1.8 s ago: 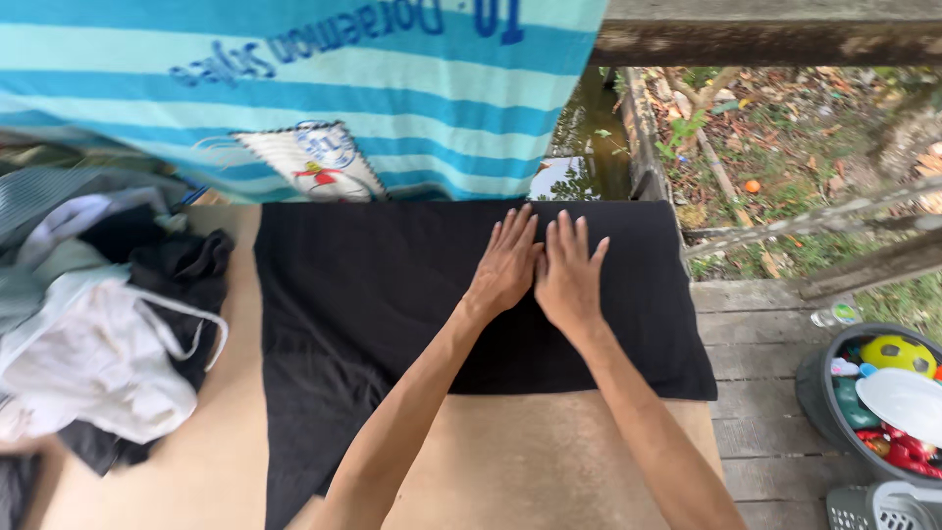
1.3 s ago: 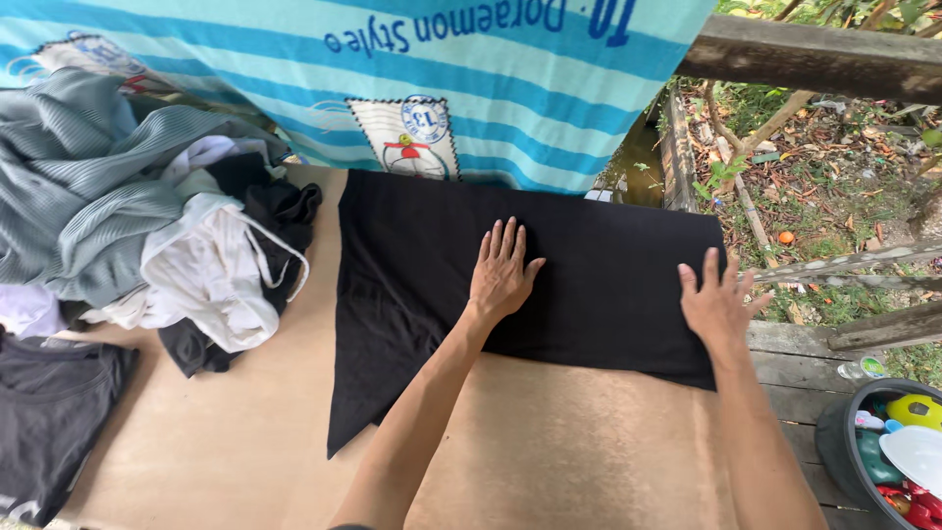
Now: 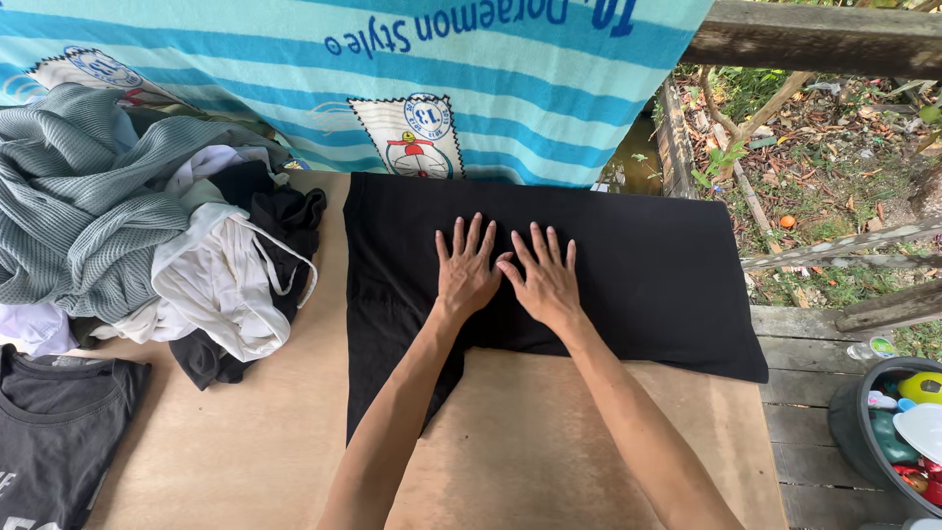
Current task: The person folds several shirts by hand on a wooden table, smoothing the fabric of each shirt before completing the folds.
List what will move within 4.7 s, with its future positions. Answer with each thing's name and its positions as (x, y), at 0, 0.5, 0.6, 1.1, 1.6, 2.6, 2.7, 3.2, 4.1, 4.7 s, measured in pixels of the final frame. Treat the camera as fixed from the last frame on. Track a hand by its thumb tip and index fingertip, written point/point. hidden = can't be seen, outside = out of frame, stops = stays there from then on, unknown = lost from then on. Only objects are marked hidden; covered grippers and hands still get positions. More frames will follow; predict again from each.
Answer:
left hand: (507, 257)/(491, 223) (513, 260)/(503, 227) (543, 275)/(538, 242) (610, 321)/(607, 281) (658, 354)/(654, 347) (662, 354)/(659, 345) (661, 364)/(657, 356) (708, 407)/(715, 357) (714, 411)/(725, 370) (714, 396)/(723, 344)
right hand: (501, 267)/(514, 232) (673, 268)/(699, 245) (648, 281)/(672, 253) (727, 321)/(748, 300) (747, 383)/(749, 370) (755, 377)/(753, 352) (751, 385)/(744, 366) (762, 378)/(762, 363) (761, 359)/(752, 356) (761, 338)/(750, 342)

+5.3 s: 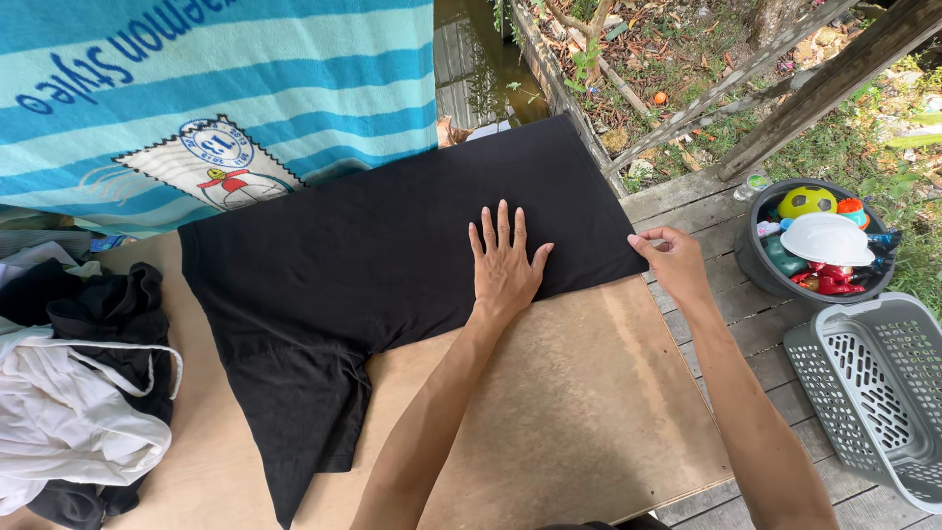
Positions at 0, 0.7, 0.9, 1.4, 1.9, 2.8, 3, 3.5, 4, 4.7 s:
left hand: (549, 247)/(517, 212) (524, 253)/(495, 217) (502, 247)/(471, 213) (445, 284)/(443, 252) (351, 237)/(357, 225) (387, 234)/(360, 208) (394, 232)/(369, 203) (388, 235)/(365, 209) (395, 254)/(373, 222) (290, 270)/(263, 252)
right hand: (635, 243)/(640, 244) (633, 243)/(632, 250) (629, 230)/(633, 233) (500, 246)/(503, 210) (394, 263)/(401, 214) (469, 219)/(488, 176) (382, 252)/(382, 210) (554, 161)/(581, 135) (390, 253)/(389, 214) (397, 229)/(403, 192)

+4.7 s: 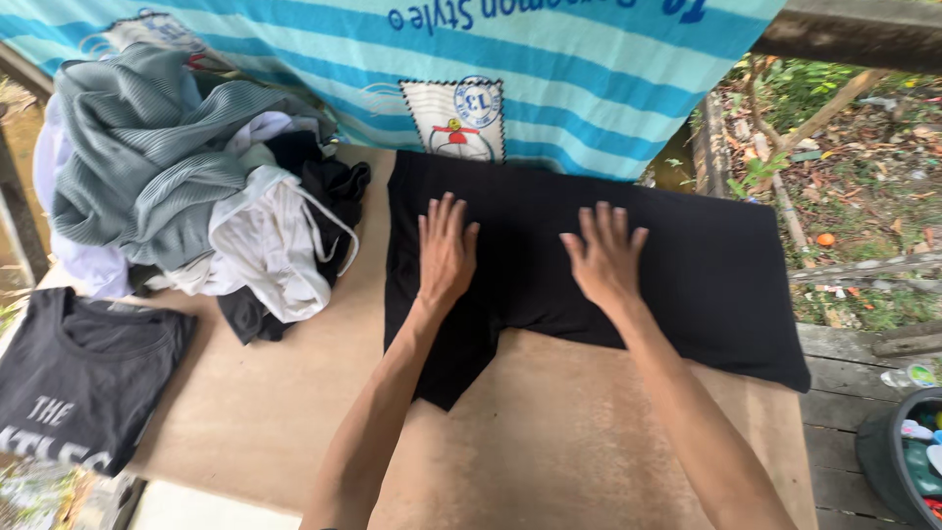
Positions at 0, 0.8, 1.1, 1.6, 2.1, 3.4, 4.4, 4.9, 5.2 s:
black T-shirt: (548, 262) (548, 262) (548, 262) (552, 255) (551, 253) (559, 245) (549, 246) (550, 242) (545, 239)
left hand: (474, 230)/(461, 206) (473, 242)/(459, 208) (454, 209)/(428, 179) (491, 271)/(472, 232) (494, 274)/(475, 234) (481, 290)/(472, 251) (440, 281)/(440, 244) (427, 271)/(427, 235) (426, 269)/(426, 234)
right hand: (569, 239)/(588, 212) (487, 250)/(500, 216) (491, 249)/(502, 220) (488, 369)/(487, 360) (510, 378)/(511, 370) (491, 328)/(479, 311) (456, 405)/(432, 348) (444, 359)/(424, 305) (434, 464)/(397, 406)

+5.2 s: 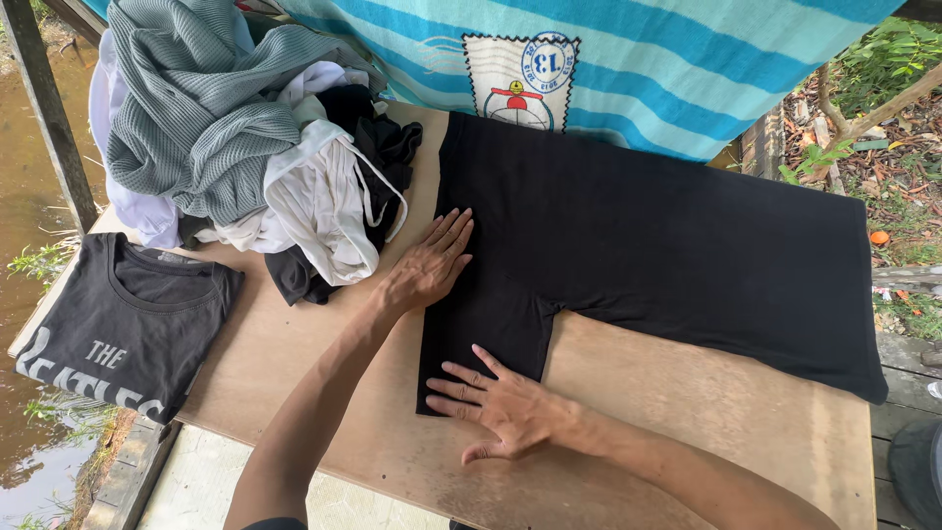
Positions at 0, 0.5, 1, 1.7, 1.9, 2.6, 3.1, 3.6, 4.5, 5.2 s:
left hand: (467, 257)/(468, 220) (467, 259)/(468, 224) (482, 249)/(482, 216) (505, 260)/(462, 212) (498, 233)/(446, 200) (476, 167)/(423, 147) (551, 215)/(539, 172) (503, 184)/(463, 152) (506, 159)/(466, 125) (547, 206)/(539, 171)
right hand: (464, 461)/(429, 398) (475, 368)/(464, 304) (466, 385)/(457, 322) (529, 326)/(526, 277) (542, 318)/(522, 286) (565, 236)/(565, 201) (564, 230)/(569, 192) (555, 209)/(569, 176) (556, 209)/(569, 177) (598, 221)/(626, 193)

